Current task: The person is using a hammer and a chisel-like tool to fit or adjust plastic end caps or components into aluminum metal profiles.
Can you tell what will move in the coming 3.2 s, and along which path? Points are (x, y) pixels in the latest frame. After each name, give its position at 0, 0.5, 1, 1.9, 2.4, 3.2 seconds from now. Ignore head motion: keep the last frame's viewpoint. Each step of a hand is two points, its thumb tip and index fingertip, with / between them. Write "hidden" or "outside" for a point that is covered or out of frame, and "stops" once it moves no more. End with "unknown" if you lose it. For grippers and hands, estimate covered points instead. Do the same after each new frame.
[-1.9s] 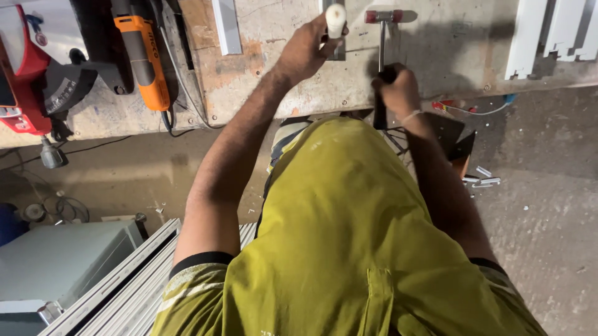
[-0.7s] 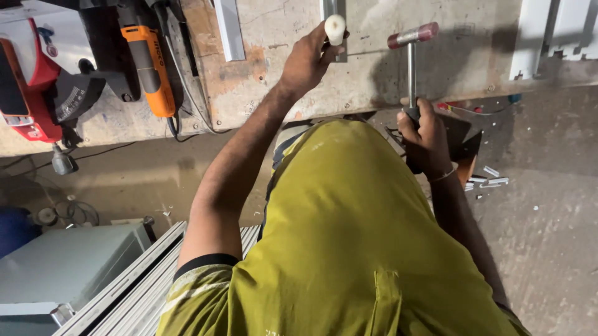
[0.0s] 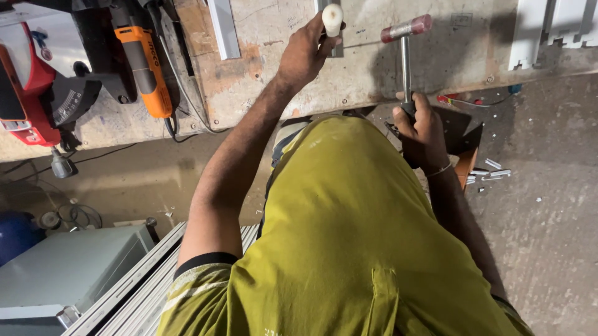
red-faced mallet hammer: (406, 86) (406, 86) (388, 65) (358, 56) stops
right hand: (397, 110)/(401, 96) (397, 109)/(401, 96) (388, 94)/(399, 81) (367, 79)/(372, 66) (363, 74)/(369, 63) (363, 76)/(368, 67)

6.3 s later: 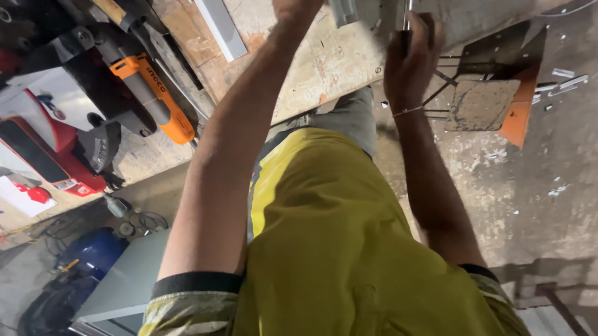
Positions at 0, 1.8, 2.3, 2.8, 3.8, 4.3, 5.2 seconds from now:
red-faced mallet hammer: (406, 28) (395, 97) (389, 83) (426, 83) (416, 44) (419, 52) (366, 95)
white-handled chisel: hidden hidden hidden hidden (282, 74) (286, 71) (292, 65)
right hand: (397, 27)/(408, 12) (389, 115)/(401, 90) (389, 108)/(390, 77) (411, 98)/(431, 65) (414, 67)/(419, 24) (410, 73)/(414, 30) (379, 113)/(355, 91)

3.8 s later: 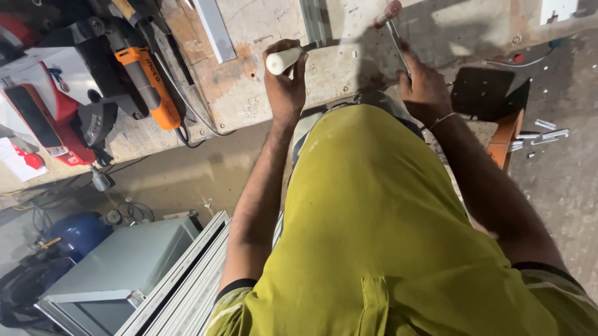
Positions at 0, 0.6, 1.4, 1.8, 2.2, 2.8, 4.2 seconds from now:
red-faced mallet hammer: (403, 56) (404, 59) (358, 71) (372, 54) (376, 59) (379, 64) (407, 43)
white-handled chisel: (288, 59) (292, 56) (295, 54) (298, 52) (309, 75) (301, 37) (278, 2)
left hand: (305, 55)/(291, 45) (309, 55)/(300, 46) (316, 58)/(304, 46) (318, 56)/(307, 44) (319, 69)/(316, 60) (316, 43)/(304, 28) (317, 15)/(293, 7)
right hand: (400, 77)/(405, 38) (396, 76)/(400, 39) (367, 88)/(349, 65) (373, 83)/(374, 45) (377, 89)/(378, 52) (375, 91)/(377, 56) (397, 57)/(402, 45)

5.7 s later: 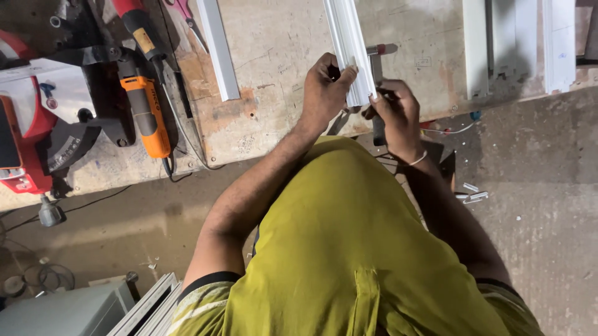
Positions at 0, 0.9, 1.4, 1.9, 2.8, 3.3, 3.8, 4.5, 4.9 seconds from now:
white-handled chisel: (349, 112) (349, 112) (349, 112) (358, 92) (312, 44) (310, 46) (311, 46) (311, 47) (308, 52)
white aluminum profile: (349, 47) (345, 47) (343, 51) (301, 42) (298, 72) (298, 73) (298, 74) stops
left hand: (353, 67)/(349, 74) (348, 62)/(340, 70) (346, 58)/(333, 67) (301, 57)/(293, 49) (317, 52)/(303, 34) (318, 54)/(305, 39) (318, 57)/(306, 45) (315, 57)/(305, 45) (312, 63)/(307, 47)
right hand: (376, 97)/(376, 88) (372, 103)/(366, 102) (363, 96)/(365, 97) (354, 104)/(368, 88) (306, 61)/(313, 40) (304, 64)/(309, 37) (305, 70)/(310, 54) (305, 70)/(313, 51) (305, 71)/(313, 50)

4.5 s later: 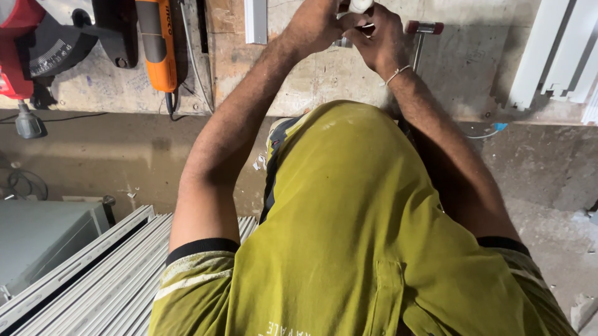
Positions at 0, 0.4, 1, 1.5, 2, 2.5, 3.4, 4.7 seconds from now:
white-handled chisel: (359, 8) (355, 13) (369, 17) (401, 41) (380, 28) (368, 26) (396, 44) (396, 44)
white aluminum profile: (344, 33) (338, 32) (320, 3) outside outside outside outside (495, 36)
white aluminum profile: (255, 21) (255, 21) (255, 21) (255, 21) (255, 21) (255, 21) (255, 21) outside
left hand: (363, 20)/(356, 3) (359, 25)/(358, 5) (358, 14)/outside (330, 28)/(323, 16) (305, 30)/(302, 33) (340, 62)/(348, 77) (295, 79)/(298, 84) (264, 19)/(251, 3)
right hand: (345, 33)/(359, 14) (345, 34)/(360, 12) (351, 31)/(365, 20) (389, 50)/(404, 44) (380, 51)/(394, 23) (340, 32)/(336, 30) (489, 53)/(524, 30) (412, 85)/(426, 76)

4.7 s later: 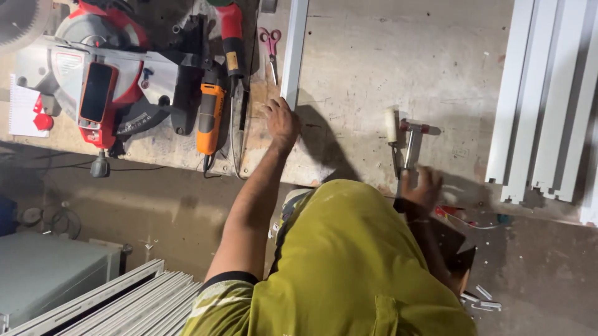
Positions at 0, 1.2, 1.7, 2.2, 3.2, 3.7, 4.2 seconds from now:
red-faced mallet hammer: (408, 163) (408, 163) (408, 163) (408, 163) (408, 163) (408, 163) (423, 152)
white-handled chisel: (392, 140) (412, 144) (401, 144) (340, 118) (344, 122) stops
white aluminum profile: (293, 52) (338, 120) (332, 122) (314, 140) (330, 145) (314, 130) (314, 130)
left hand: (289, 114)/(281, 104) (352, 131)/(349, 139) (345, 125)/(330, 116) (353, 123)/(340, 109) (352, 130)/(344, 120) (353, 136)/(346, 120) (351, 137)/(343, 123)
right hand: (406, 172)/(417, 165) (405, 157)/(406, 150) (392, 157)/(400, 145) (343, 136)/(351, 123) (348, 135)/(346, 127) (392, 152)/(401, 142) (394, 161)/(412, 141)

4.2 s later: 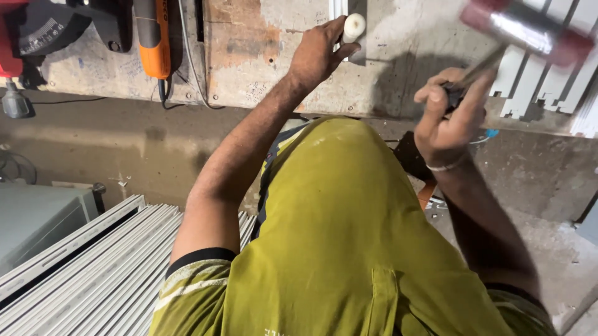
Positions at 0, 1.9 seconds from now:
red-faced mallet hammer: (481, 70) (410, 75)
left hand: (359, 48)/(348, 26) (360, 16)/(346, 12)
right hand: (434, 84)/(470, 51) (313, 92)/(323, 64)

